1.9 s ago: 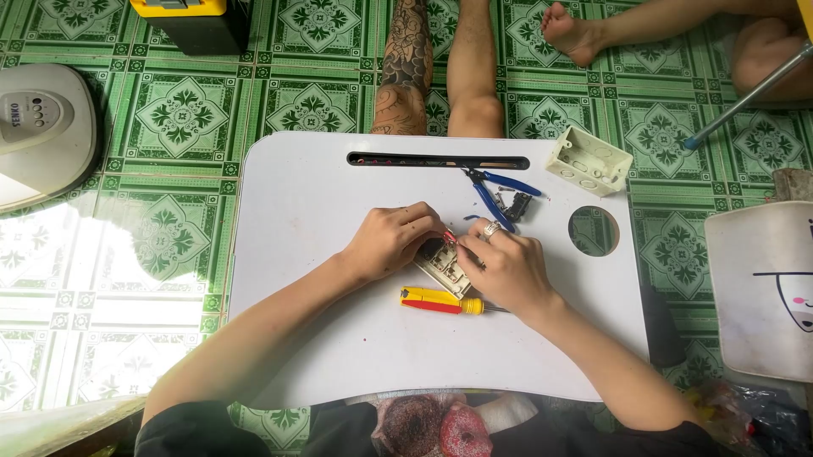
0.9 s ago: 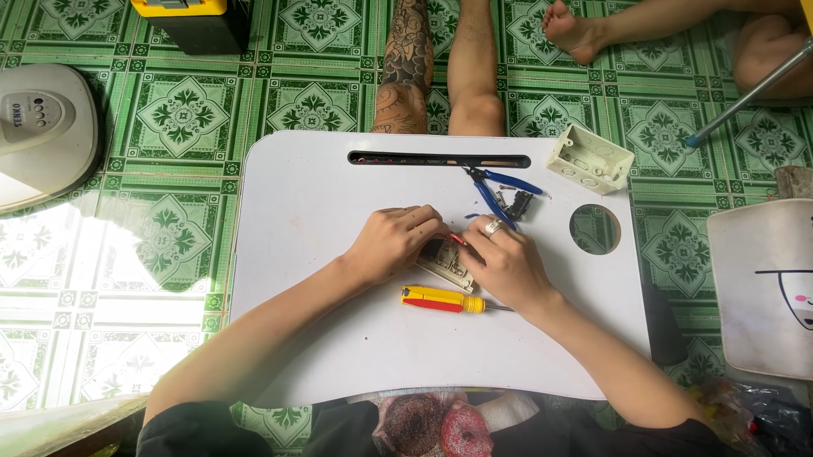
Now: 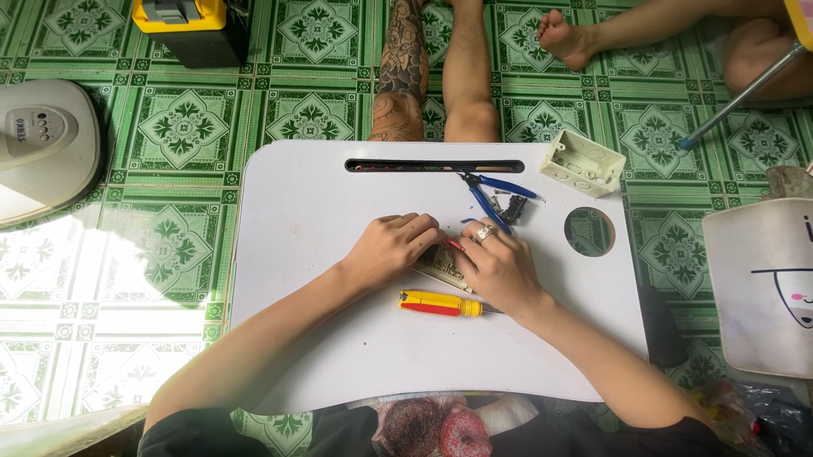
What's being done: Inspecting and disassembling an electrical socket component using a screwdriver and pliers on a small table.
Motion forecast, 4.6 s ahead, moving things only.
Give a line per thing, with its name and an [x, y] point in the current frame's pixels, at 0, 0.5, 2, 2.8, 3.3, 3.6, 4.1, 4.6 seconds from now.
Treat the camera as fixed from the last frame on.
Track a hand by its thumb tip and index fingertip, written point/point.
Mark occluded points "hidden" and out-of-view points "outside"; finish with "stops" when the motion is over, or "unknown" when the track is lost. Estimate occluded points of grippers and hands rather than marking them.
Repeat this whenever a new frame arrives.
short red wire: [453, 245] [454, 243] [446, 224] [440, 222] [440, 222] [417, 189] [417, 199] [427, 197]
left hand: [437, 240]/[433, 242] [437, 240]/[437, 241] [428, 222]/[433, 224] [427, 224]/[428, 227] [426, 224]/[430, 224] [405, 199]/[410, 190] [405, 204]/[408, 196] [415, 208]/[424, 200]
right hand: [456, 243]/[460, 246] [456, 243]/[460, 244] [457, 242]/[453, 242] [452, 244]/[451, 243] [453, 242]/[452, 243] [461, 245]/[463, 242] [488, 226]/[493, 223] [498, 221]/[507, 217]

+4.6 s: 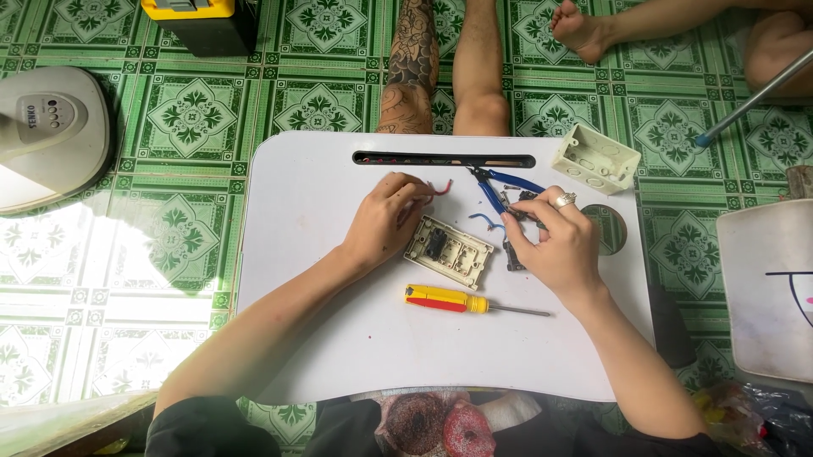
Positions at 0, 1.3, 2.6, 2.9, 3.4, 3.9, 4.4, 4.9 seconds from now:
cream electrical socket plate: [448, 251] [448, 251] [458, 246] [461, 245] [464, 242] stops
short red wire: [436, 192] [448, 176] [447, 185] stops
small green screwdriver: hidden hidden [520, 227] [526, 229] [513, 245] [512, 245] [510, 245] hidden
left hand: [422, 202]/[432, 194] [421, 207]/[434, 185] [449, 266]/[450, 229] [449, 270]/[454, 231] [453, 261]/[456, 238] [455, 261]/[453, 240] [455, 248]/[451, 240] [454, 246]/[452, 238]
right hand: [507, 217]/[516, 213] [539, 177]/[544, 177] [495, 233]/[499, 212] [507, 230]/[530, 194] [483, 241]/[481, 231] [472, 244]/[471, 233] [479, 235]/[481, 233] [491, 246]/[474, 241]

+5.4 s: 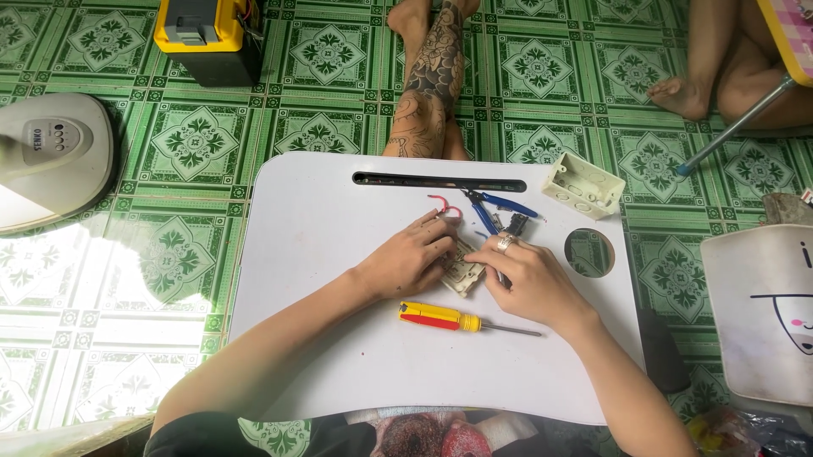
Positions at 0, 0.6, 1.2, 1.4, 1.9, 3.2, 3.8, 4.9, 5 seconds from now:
cream electrical socket plate: [457, 267] [458, 257] [459, 249] stops
right hand: [490, 265]/[474, 263] [483, 261]/[480, 256] [466, 261]/[468, 260] [465, 260]/[467, 258] [461, 260]/[465, 258] [458, 256]/[459, 259] [454, 256]/[458, 257] [460, 258]/[458, 259] [463, 256]/[459, 257]

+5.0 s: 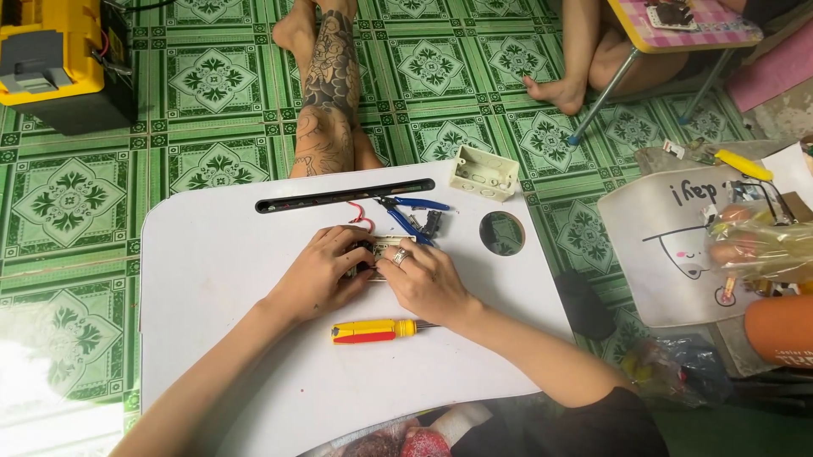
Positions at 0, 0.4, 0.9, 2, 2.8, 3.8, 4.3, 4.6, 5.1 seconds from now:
small green screwdriver: hidden hidden [419, 253] [373, 265] hidden hidden hidden hidden hidden
right hand: [384, 264]/[381, 266] [383, 266]/[382, 265] [402, 257]/[396, 242] [374, 270]/[370, 257] [363, 280]/[357, 269] [372, 265]/[361, 254] [371, 269]/[363, 257] [373, 266]/[367, 258] [367, 272]/[360, 255]

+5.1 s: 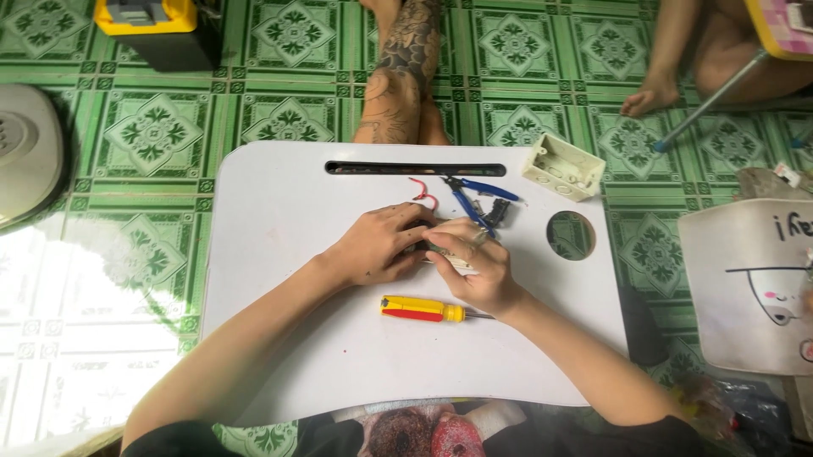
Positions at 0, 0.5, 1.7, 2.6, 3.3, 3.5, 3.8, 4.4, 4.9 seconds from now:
right hand: [428, 251]/[427, 233] [435, 247]/[430, 236] [440, 241]/[441, 222] [434, 251]/[424, 241] [437, 250]/[433, 237] [434, 251]/[426, 239] [434, 251]/[425, 240] [437, 251]/[421, 244] [438, 246]/[430, 236]

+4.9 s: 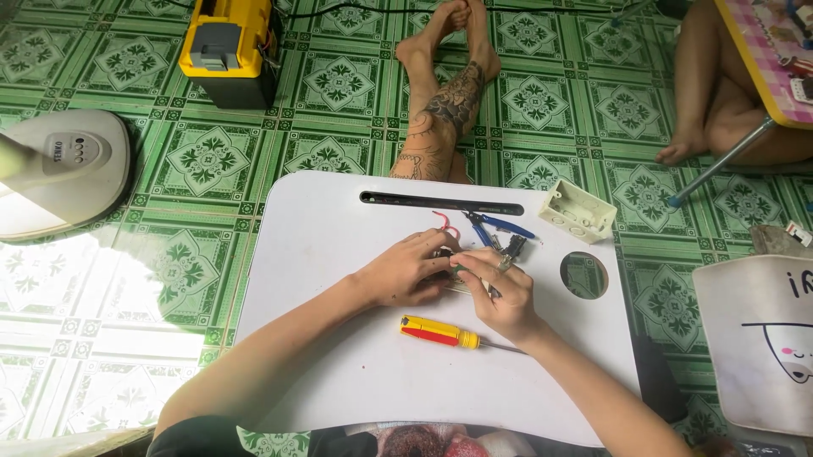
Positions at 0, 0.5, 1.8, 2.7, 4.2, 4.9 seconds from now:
right hand: [460, 269]/[453, 258] [459, 275]/[454, 264] [458, 276]/[450, 272] [454, 273]/[448, 265] [459, 274]/[452, 268] [531, 235]/[580, 196]

